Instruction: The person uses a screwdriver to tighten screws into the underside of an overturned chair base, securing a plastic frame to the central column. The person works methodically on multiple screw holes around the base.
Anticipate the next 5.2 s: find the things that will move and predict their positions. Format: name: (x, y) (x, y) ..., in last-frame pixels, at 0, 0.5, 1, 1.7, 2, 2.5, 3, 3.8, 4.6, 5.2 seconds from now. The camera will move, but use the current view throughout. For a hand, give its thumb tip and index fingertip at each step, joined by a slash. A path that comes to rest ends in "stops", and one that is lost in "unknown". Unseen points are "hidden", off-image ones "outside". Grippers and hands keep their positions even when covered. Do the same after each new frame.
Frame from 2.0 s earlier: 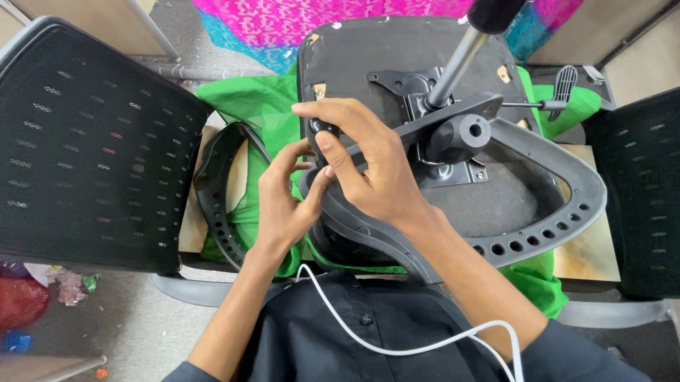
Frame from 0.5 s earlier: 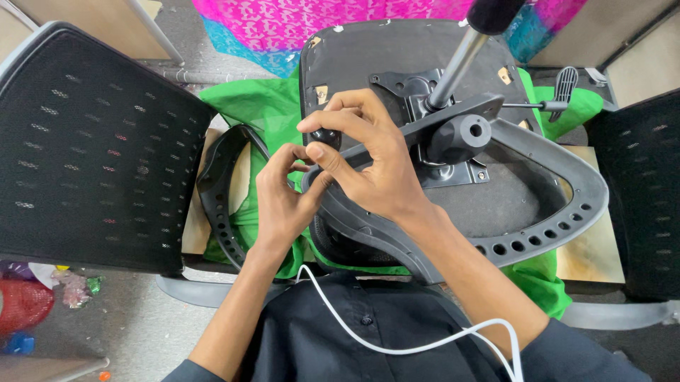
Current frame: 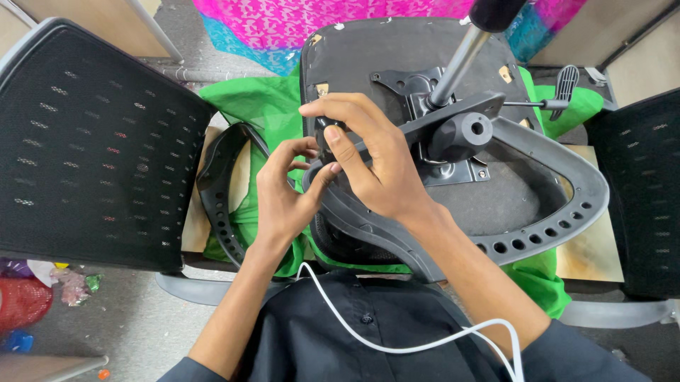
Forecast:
black-handled screwdriver: (324, 136) (328, 140) (324, 136) (336, 128) (332, 128) (335, 122) (329, 118) (291, 131) (289, 142) (291, 144)
grey plastic armrest frame with holes: (480, 247) (481, 247) (480, 247) (477, 245) (475, 244) (473, 243) (473, 243) (493, 245) stops
left hand: (337, 166)/(317, 144) (335, 169)/(319, 152) (336, 162)/(324, 144) (320, 184)/(318, 141) (315, 177)/(308, 156) (312, 174)/(314, 162) (306, 170)/(309, 166) stops
right hand: (331, 130)/(311, 111) (320, 143)/(307, 123) (332, 127)/(313, 111) (338, 134)/(330, 99) (323, 139)/(323, 107) (343, 127)/(327, 111) (325, 130)/(319, 99) (295, 137)/(272, 107) (286, 149)/(275, 147) (293, 149)/(279, 145)

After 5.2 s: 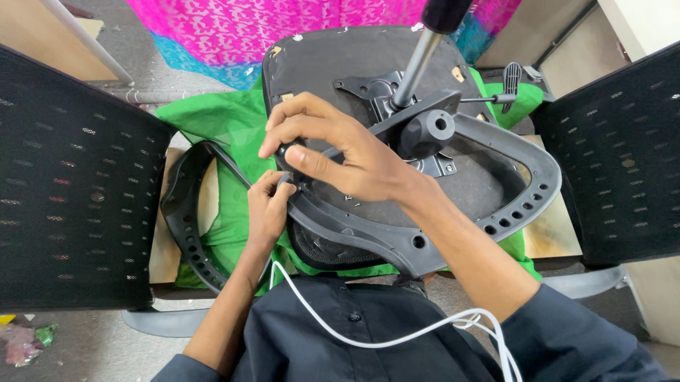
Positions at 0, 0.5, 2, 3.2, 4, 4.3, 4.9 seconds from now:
black-handled screwdriver: (286, 156) (286, 155) (301, 157) (305, 156) (303, 157) (304, 156) (301, 162)
grey plastic armrest frame with holes: (475, 233) (475, 233) (461, 240) (456, 235) stops
right hand: (289, 160)/(273, 158) (291, 149)/(269, 153) (291, 174)/(281, 154) (313, 160)/(293, 153) (306, 167)/(292, 155) (301, 164)/(285, 153) (289, 179)/(282, 166)

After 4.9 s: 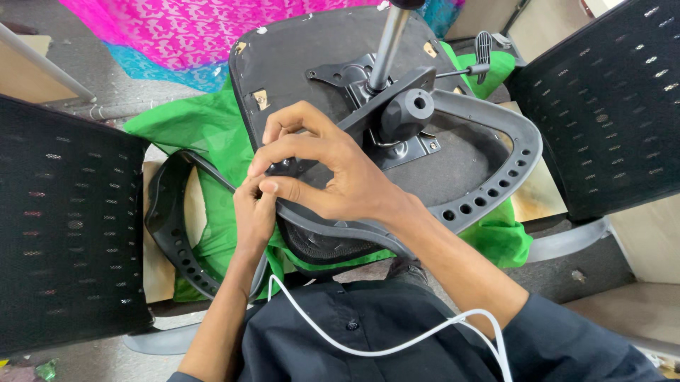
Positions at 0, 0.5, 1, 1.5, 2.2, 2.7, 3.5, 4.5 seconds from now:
right hand: (271, 187)/(261, 174) (283, 174)/(261, 164) (279, 188)/(249, 160) (265, 197)/(251, 170) (275, 192)/(261, 170) (285, 168)/(263, 151) (284, 180)/(272, 155) (271, 193)/(259, 157)

